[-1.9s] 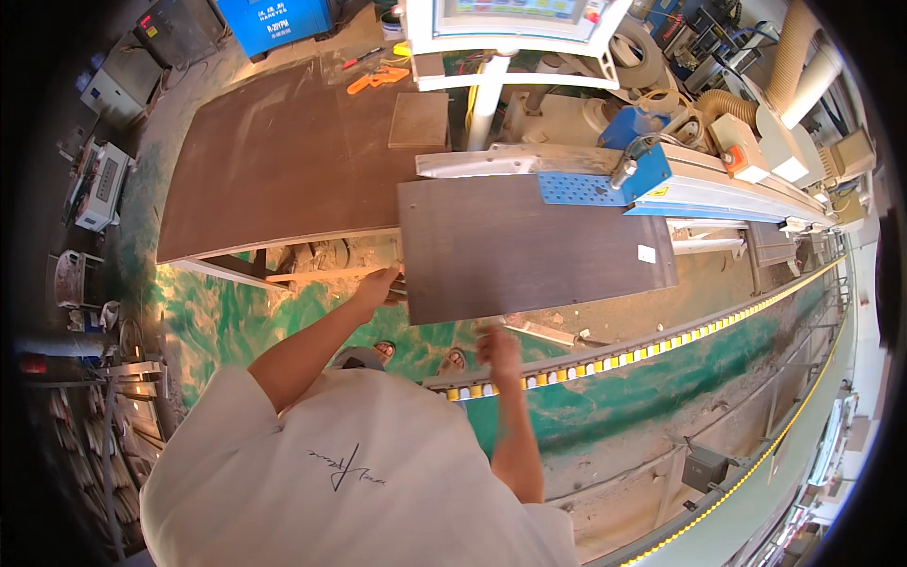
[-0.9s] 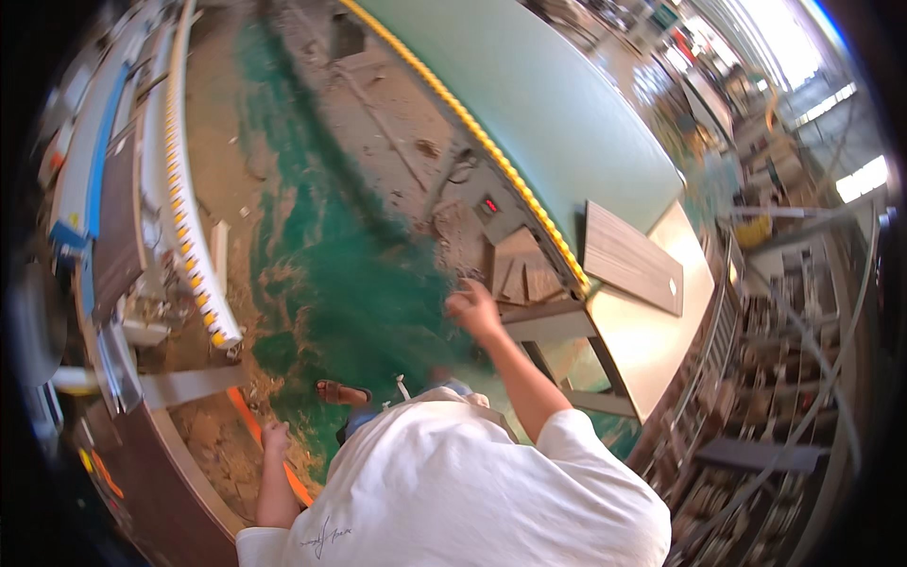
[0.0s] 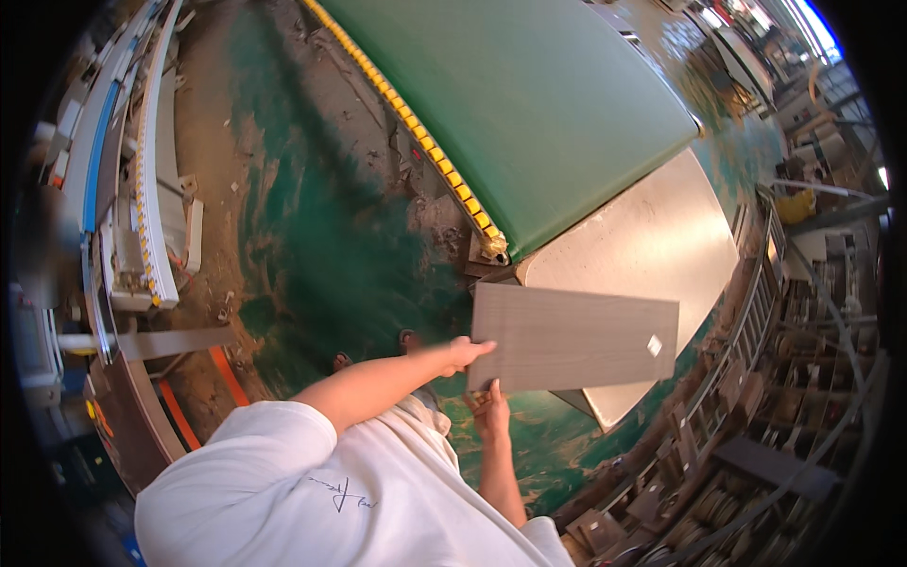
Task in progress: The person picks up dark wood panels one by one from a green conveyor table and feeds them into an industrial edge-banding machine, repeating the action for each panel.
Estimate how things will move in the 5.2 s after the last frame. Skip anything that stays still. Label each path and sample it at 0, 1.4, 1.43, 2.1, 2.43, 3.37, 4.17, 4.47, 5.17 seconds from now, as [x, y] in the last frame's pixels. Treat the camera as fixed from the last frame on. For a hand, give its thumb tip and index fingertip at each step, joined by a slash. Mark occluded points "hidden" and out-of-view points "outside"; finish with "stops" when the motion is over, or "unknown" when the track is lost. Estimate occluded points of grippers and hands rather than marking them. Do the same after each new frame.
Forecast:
narrow long dark wood panel: [574, 337] [119, 372] [117, 368] [87, 300] [95, 282] [91, 262] [89, 199] [90, 176] [90, 176]
square dark wood panel with corner holes: hidden [164, 86] [164, 86] [164, 86] [164, 86] [164, 86] [510, 126] [547, 127] [154, 251]
left hand: [485, 343]/[474, 348] [174, 453]/[181, 448] [172, 450]/[179, 446] [155, 406]/[164, 405] [140, 376]/[155, 375] [129, 315]/[132, 307] [257, 326]/[255, 326] [258, 246]/[260, 252] [138, 294]/[153, 295]
right hand: [508, 379]/[496, 373] [121, 278]/[130, 264] [120, 277]/[128, 261] [118, 245]/[121, 227] [114, 224]/[118, 208] [381, 215]/[378, 220] [564, 247]/[557, 250] [580, 188]/[571, 181] [164, 203]/[169, 204]

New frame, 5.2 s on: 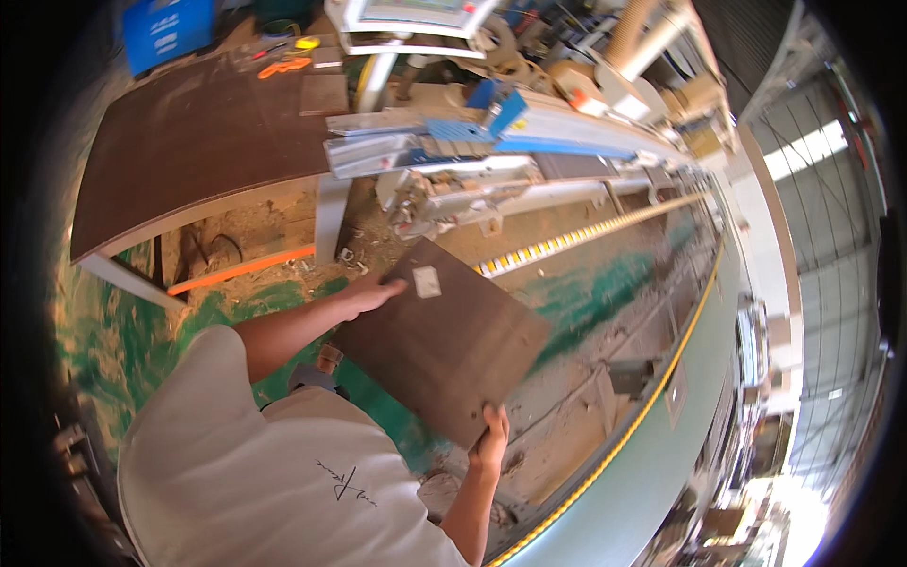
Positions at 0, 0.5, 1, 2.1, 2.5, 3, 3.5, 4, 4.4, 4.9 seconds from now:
square dark wood panel with corner holes: [442, 340] [388, 202] [412, 182] [476, 147] [607, 175] stops
square dark wood panel with corner holes: [675, 393] [675, 393] [675, 393] [675, 393] [675, 393] [518, 532] outside [545, 455] [445, 261] [402, 202]
left hand: [399, 278]/[392, 286] [324, 191]/[329, 195] [355, 187]/[354, 198] [437, 158]/[432, 154] [519, 398]/[522, 383] [555, 518]/[571, 507] outside [574, 377]/[567, 375] [394, 229]/[397, 242] [351, 193]/[357, 205]
right hand: [490, 412]/[487, 396] [460, 216]/[452, 227] [483, 199]/[474, 211] [550, 424]/[541, 424] [502, 554]/[499, 556] [487, 554]/[498, 566] outside [550, 511]/[558, 495] [517, 308]/[508, 316] [483, 216]/[473, 227]

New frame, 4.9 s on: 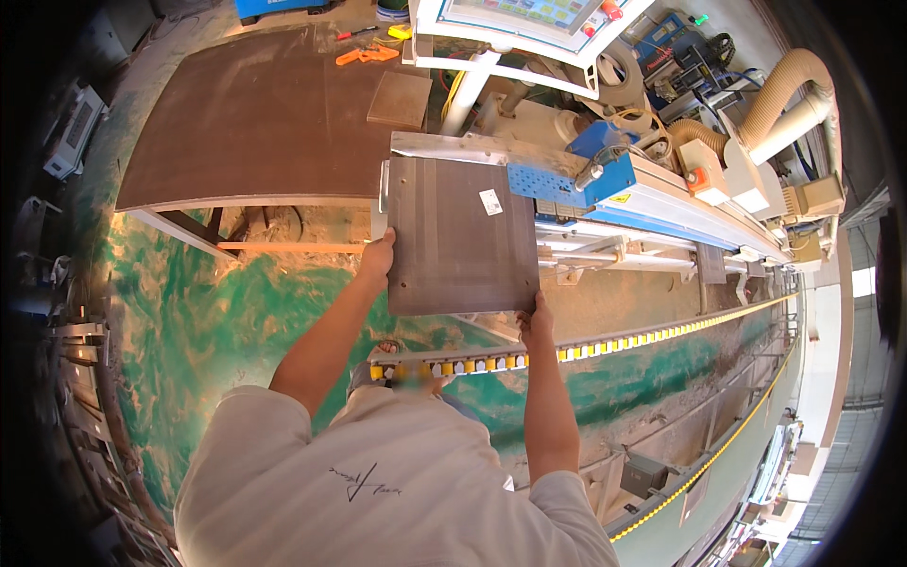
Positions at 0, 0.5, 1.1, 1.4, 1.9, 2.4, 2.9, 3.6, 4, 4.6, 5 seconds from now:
square dark wood panel with corner holes: [462, 235] [492, 246] [536, 254] [561, 248] [710, 270] stops
small plain dark wood panel: [693, 499] [693, 499] [693, 499] [693, 499] [693, 499] [693, 499] [693, 499] outside [561, 535] [454, 244] [461, 218]
left hand: [389, 227]/[397, 239] [433, 228]/[432, 238] [498, 227]/[486, 239] [529, 222]/[517, 233] [559, 375]/[555, 380] [494, 457]/[493, 448] outside/[550, 566] outside [579, 471]/[576, 460] [371, 233]/[376, 243] [378, 217]/[379, 224]
right hand: [541, 290]/[526, 297] [572, 291]/[555, 302] [618, 305]/[611, 304] [596, 399]/[590, 395] [467, 544]/[462, 541] outside outside outside outside [539, 292]/[526, 295] [544, 260]/[532, 268]

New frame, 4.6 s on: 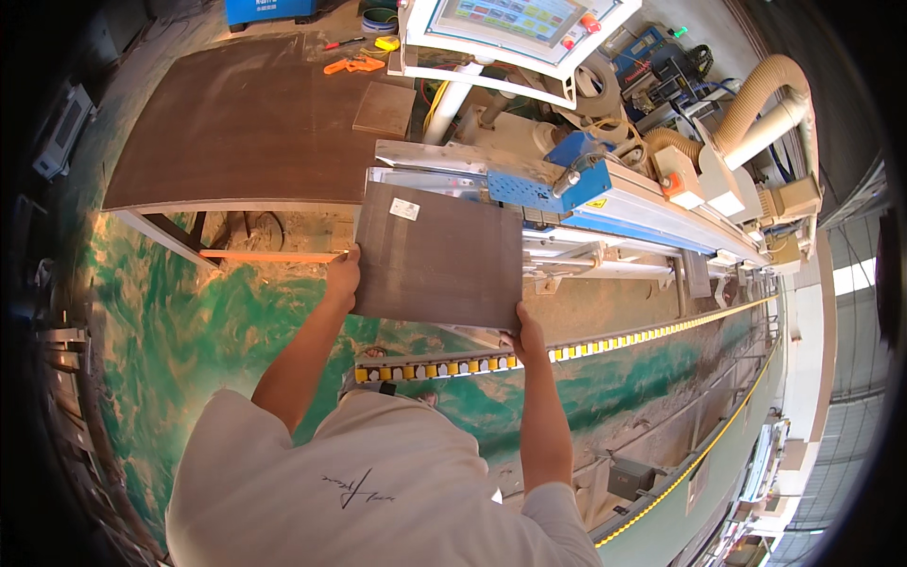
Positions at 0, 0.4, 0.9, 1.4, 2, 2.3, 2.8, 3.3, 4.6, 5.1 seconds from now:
small plain dark wood panel: [439, 258] [441, 236] [490, 247] [538, 256] [715, 279] stops
grooved dark wood panel: [694, 486] [694, 486] [694, 486] [694, 486] [694, 486] [694, 486] [694, 486] outside [564, 432] [434, 253]
left hand: [359, 244]/[362, 255] [365, 228]/[366, 236] [417, 232]/[415, 238] [481, 231]/[473, 238] [548, 336]/[546, 351] [462, 421]/[460, 409] [504, 496]/[496, 486] outside [543, 357]/[522, 356] [331, 268]/[329, 278]
right hand: [523, 306]/[510, 309] [528, 275]/[516, 283] [567, 276]/[555, 284] [608, 339]/[596, 335] [487, 544]/[477, 542] outside/[491, 565] outside outside [572, 536]/[576, 514] [536, 302]/[524, 308]

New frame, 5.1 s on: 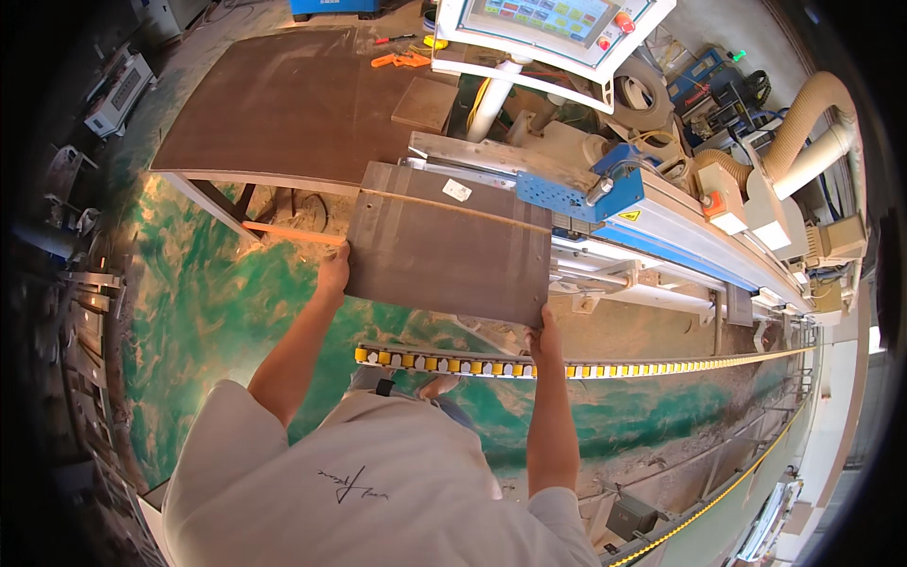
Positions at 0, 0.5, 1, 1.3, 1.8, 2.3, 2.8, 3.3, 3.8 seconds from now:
grooved dark wood panel: [451, 244] [494, 237] [537, 257] [569, 270] [691, 314] stops
small plain dark wood panel: [723, 506] [723, 506] [723, 506] [723, 506] [723, 506] [723, 506] outside outside [518, 359]
left hand: [345, 242]/[345, 253] [375, 234]/[378, 242] [442, 240]/[440, 250] [489, 244]/[480, 254] [531, 324]/[529, 332] outside/[475, 566] outside outside [458, 294]/[451, 305]
right hand: [546, 306]/[534, 312] [573, 294]/[558, 300] [616, 309]/[607, 309] [595, 404]/[589, 397] outside outside outside outside [538, 458]/[534, 446]

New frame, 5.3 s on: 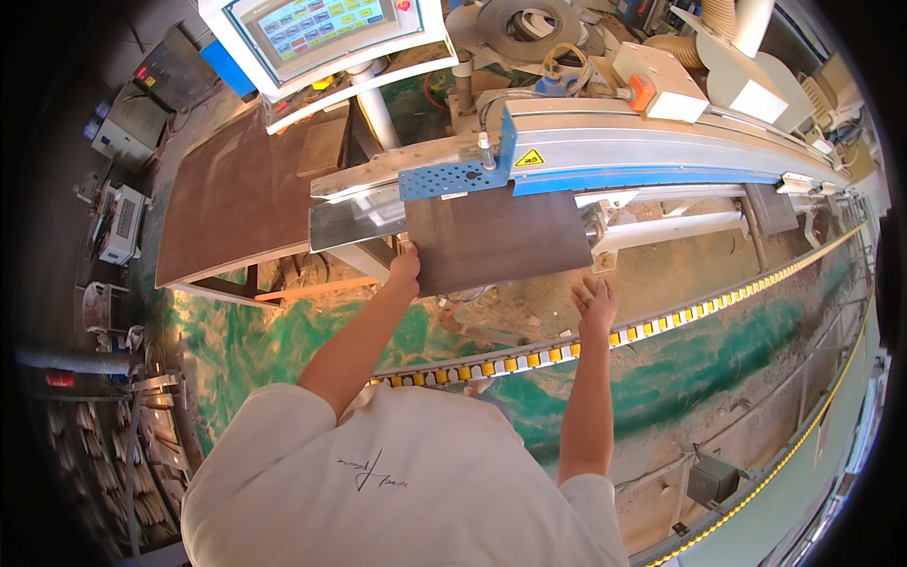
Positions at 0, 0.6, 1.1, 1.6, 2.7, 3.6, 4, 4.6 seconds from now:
small plain dark wood panel: [496, 238] [740, 203] stops
grooved dark wood panel: [746, 550] [746, 550] [746, 550] outside [480, 468] [392, 244] [444, 244] [518, 231]
left hand: [412, 240]/[418, 253] [487, 259]/[497, 269] [515, 556]/[513, 545] outside [424, 354]/[425, 350] [310, 277]/[321, 284] [349, 268]/[358, 272] [431, 241]/[434, 256]
right hand: [601, 281]/[595, 278] outside/[491, 565] outside outside [478, 562]/[499, 543] [507, 268]/[498, 277] [558, 258]/[544, 271] [585, 387]/[581, 378]

